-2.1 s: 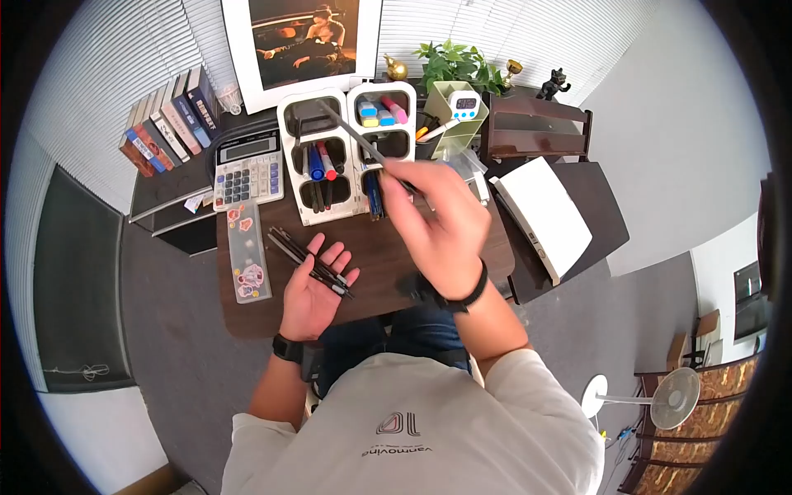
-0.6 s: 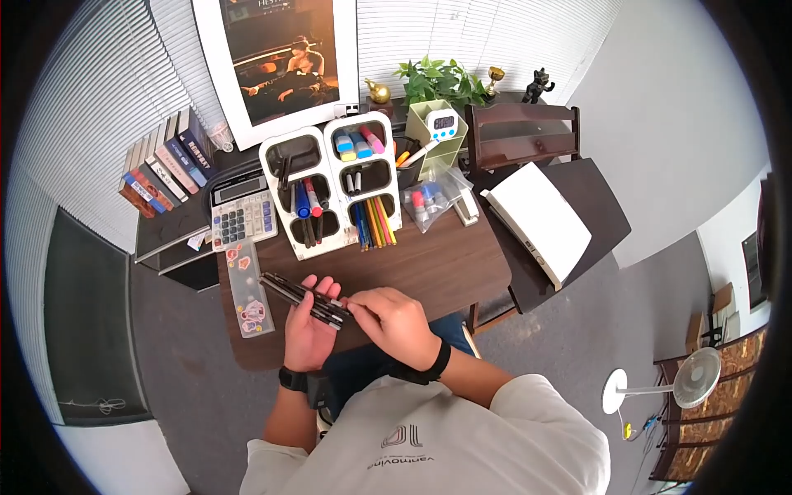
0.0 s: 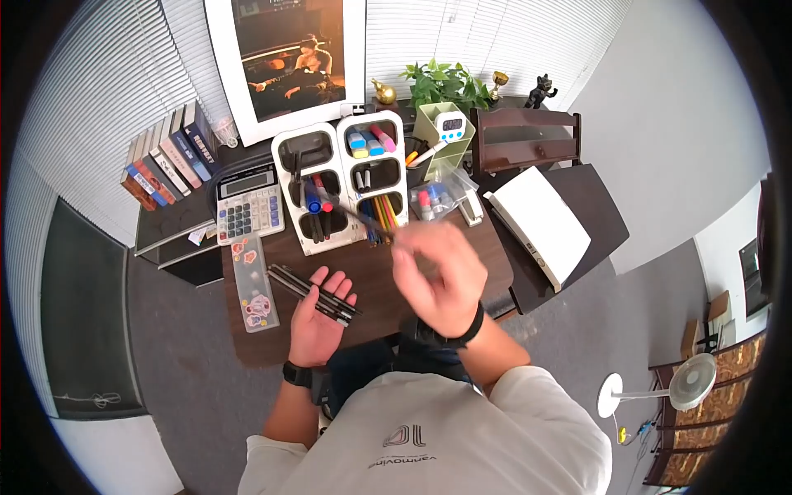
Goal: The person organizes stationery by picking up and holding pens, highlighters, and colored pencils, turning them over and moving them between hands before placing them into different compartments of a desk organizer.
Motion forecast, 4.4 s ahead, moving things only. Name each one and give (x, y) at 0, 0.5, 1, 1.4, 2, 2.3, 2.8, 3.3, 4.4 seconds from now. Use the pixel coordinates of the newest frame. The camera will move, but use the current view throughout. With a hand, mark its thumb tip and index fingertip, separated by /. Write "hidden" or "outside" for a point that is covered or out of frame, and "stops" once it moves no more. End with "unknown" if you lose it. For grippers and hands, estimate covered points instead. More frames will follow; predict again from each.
black pen: (359, 220) (299, 172) (301, 167) (301, 167) hidden hidden hidden hidden hidden
black pen: hidden hidden (307, 290) (350, 284) (307, 164) (303, 165) (303, 165) hidden hidden
black pen: hidden hidden hidden hidden hidden (312, 286) (328, 284) (330, 175) (311, 162)
black pen: hidden hidden hidden hidden hidden hidden hidden (306, 293) (334, 286)
right hand: (396, 247)/(403, 238) (305, 185)/(300, 170) (334, 303)/(343, 291) (368, 296)/(366, 282) (319, 178)/(316, 166) (320, 199)/(317, 179) (359, 298)/(362, 288) (341, 187)/(337, 170) (366, 297)/(367, 284)

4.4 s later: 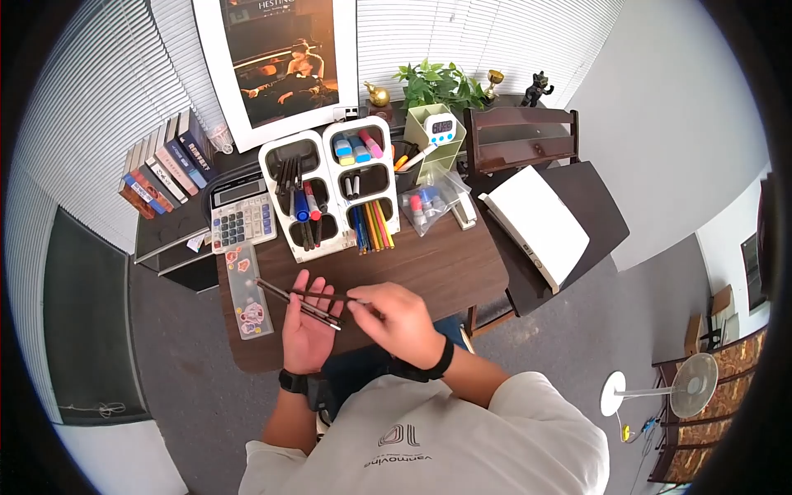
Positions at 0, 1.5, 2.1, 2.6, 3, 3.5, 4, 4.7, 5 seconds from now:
black pen: (322, 296) (299, 172) hidden hidden hidden hidden hidden hidden hidden
black pen: (306, 304) (332, 292) (305, 178) (297, 170) (297, 170) hidden hidden hidden hidden
black pen: (301, 307) (310, 300) (311, 304) (316, 305) (368, 296) (279, 185) (301, 172) hidden hidden
yellow highlighter: (345, 157) (345, 157) (345, 157) (345, 157) (345, 157) (345, 157) (345, 157) (390, 266) (411, 315)
pink highlighter: (370, 145) (370, 145) (370, 145) (370, 145) (370, 145) (370, 145) (370, 145) (405, 224) (421, 262)
blue highlighter: (342, 147) (342, 147) (342, 147) (342, 147) (342, 147) (342, 147) (342, 147) (375, 222) (392, 260)
blue highlighter: (359, 150) (359, 150) (359, 150) (359, 150) (359, 150) (359, 150) (359, 150) (389, 232) (404, 272)
left hand: (291, 296)/(306, 273) (293, 294)/(311, 277) (289, 293)/(309, 296) (289, 295)/(310, 291) (285, 297)/(313, 295) (292, 296)/(315, 293) (297, 293)/(319, 291) (296, 293)/(321, 287) (366, 276)/(420, 264)
right hand: (355, 306)/(355, 293) (360, 304)/(359, 289) (320, 187)/(313, 171) (336, 332)/(329, 310) (347, 302)/(348, 285) (268, 199)/(268, 184) (370, 176)/(368, 139) (380, 175)/(367, 156) (429, 304)/(438, 291)

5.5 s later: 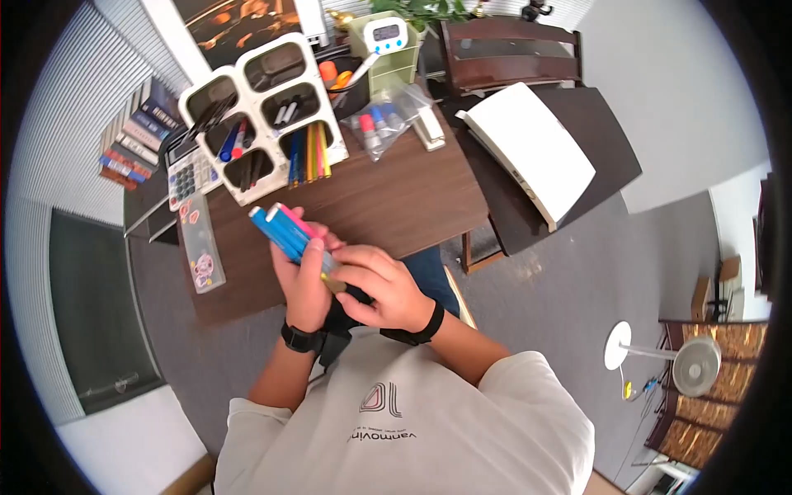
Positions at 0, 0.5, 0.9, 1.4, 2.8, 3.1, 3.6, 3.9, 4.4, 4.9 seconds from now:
yellow highlighter: (329, 280) (297, 231) (263, 239) (303, 241) (311, 229) (290, 217) (306, 224) (303, 222) (286, 219) (280, 239)
pink highlighter: (298, 224) (311, 237) (335, 216) (321, 231) (326, 232) (307, 237) (307, 235) (307, 233) (307, 231) (301, 232)
blue highlighter: (282, 238) (299, 251) (241, 243) (286, 250) (279, 242) (270, 242) (317, 243) (325, 247) (316, 208) (334, 215)
blue highlighter: (293, 231) (322, 243) (354, 213) (339, 233) (348, 218) (360, 211) (341, 233) (356, 213) (332, 228) (349, 216)
left hand: (312, 237)/(299, 209) (321, 245)/(285, 201) (281, 245)/(280, 206) (316, 248)/(307, 209) (309, 256)/(319, 207) (274, 252)/(297, 206) (343, 251)/(306, 209) (319, 244)/(316, 218) (310, 235)/(306, 205) (310, 238)/(302, 217)
right hand: (342, 289)/(338, 273) (318, 264)/(312, 222) (339, 220)/(339, 200) (326, 248)/(320, 223) (326, 233)/(340, 193) (351, 215)/(353, 181) (319, 254)/(332, 217) (333, 234)/(333, 206) (334, 243)/(338, 196) (346, 232)/(340, 203)

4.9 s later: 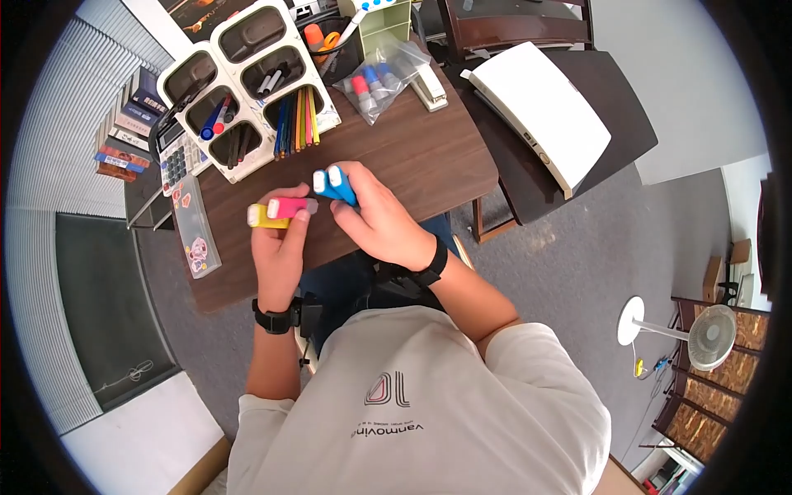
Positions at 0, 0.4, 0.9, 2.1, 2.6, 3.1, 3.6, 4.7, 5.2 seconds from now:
yellow highlighter: (267, 217) (277, 221) (264, 218) (281, 228) (279, 220) (263, 226) (265, 229) (284, 239) (289, 247)
pink highlighter: (291, 207) (281, 202) (273, 199) (291, 210) (290, 208) (246, 212) (273, 214) (287, 227) (295, 232)
blue highlighter: (325, 186) (304, 188) (325, 183) (311, 206) (309, 206) (285, 206) (295, 205) (294, 214) (284, 212)
blue highlighter: (342, 186) (324, 219) (349, 206) (332, 211) (328, 229) (343, 185) (321, 193) (298, 208) (295, 206)
left hand: (301, 213)/(291, 191) (307, 210)/(303, 191) (268, 202)/(272, 182) (312, 215)/(306, 180) (306, 210)/(309, 188) (264, 210)/(276, 185) (293, 212)/(290, 183) (269, 204)/(284, 188) (278, 206)/(301, 197)
right hand: (338, 204)/(329, 172) (329, 217)/(313, 173) (332, 215)/(327, 174) (323, 224)/(313, 194) (315, 228)/(305, 199) (317, 204)/(314, 183) (328, 208)/(316, 165) (329, 248)/(320, 216) (329, 256)/(300, 242)

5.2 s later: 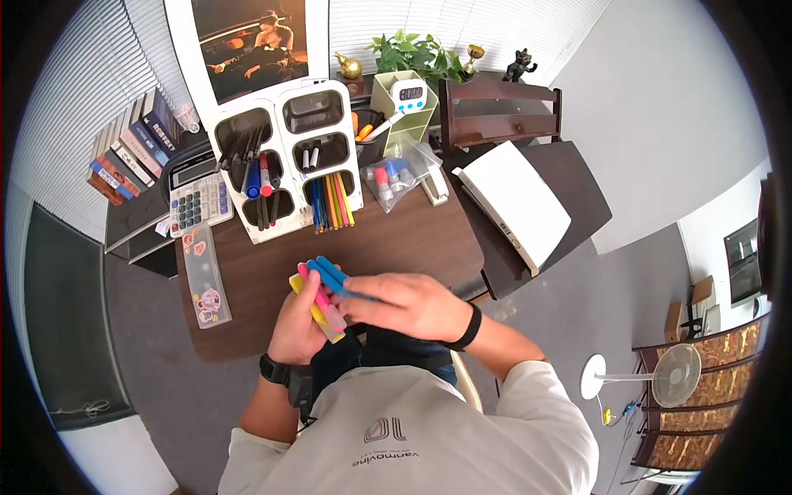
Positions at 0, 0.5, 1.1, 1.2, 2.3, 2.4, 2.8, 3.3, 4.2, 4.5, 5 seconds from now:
yellow highlighter: (316, 311) (311, 307) (308, 305) (305, 303) (319, 299) (319, 296) (333, 133) (314, 114) stops
pink highlighter: (322, 298) (318, 292) (313, 290) (305, 287) (324, 289) (327, 287) (339, 119) (328, 113) stops
blue highlighter: (328, 280) (293, 120) stops
blue highlighter: (339, 276) (305, 123) stops
left hand: (310, 273)/(328, 268) (293, 271)/(324, 264) (290, 273)/(317, 263) (285, 272)/(308, 262) (306, 283)/(318, 269) (301, 284)/(316, 270) (273, 283)/(281, 269) (274, 284)/(282, 272) (272, 284)/(281, 271) (297, 247)/(305, 237) (285, 261)/(297, 251)
right hand: (370, 319)/(353, 306) (303, 145)/(300, 118) (315, 177)/(309, 146) (318, 290)/(304, 269) (358, 331)/(331, 322) (359, 330)/(334, 322) (353, 165)/(340, 136) (327, 135)/(323, 103) (326, 167)/(325, 150) (360, 203)/(352, 210) (330, 204)/(321, 216)

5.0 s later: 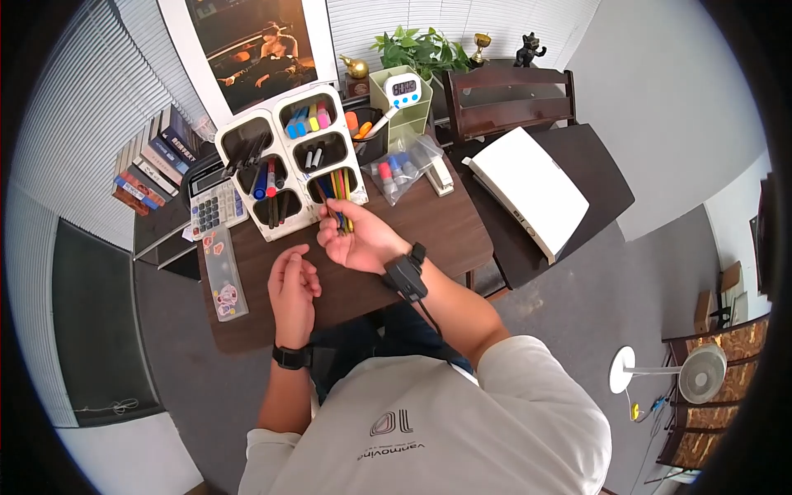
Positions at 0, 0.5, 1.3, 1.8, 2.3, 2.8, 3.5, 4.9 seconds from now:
bunch of colored pencils: (337, 204) (353, 267) (296, 272) (308, 274) (313, 260) (303, 254) (366, 253) (325, 242)
left hand: (293, 255)/(305, 246) (390, 272)/(386, 254) (290, 251)/(300, 253) (305, 264)/(302, 250) (338, 254)/(335, 250) (317, 248)/(320, 248) (375, 273)/(360, 254) (345, 261)/(355, 251)
right hand: (333, 200)/(324, 212) (361, 293)/(360, 275) (349, 291)/(353, 263) (349, 287)/(344, 263) (353, 276)/(351, 258) (350, 288)/(360, 275) (361, 274)/(360, 259) (356, 279)/(359, 263)

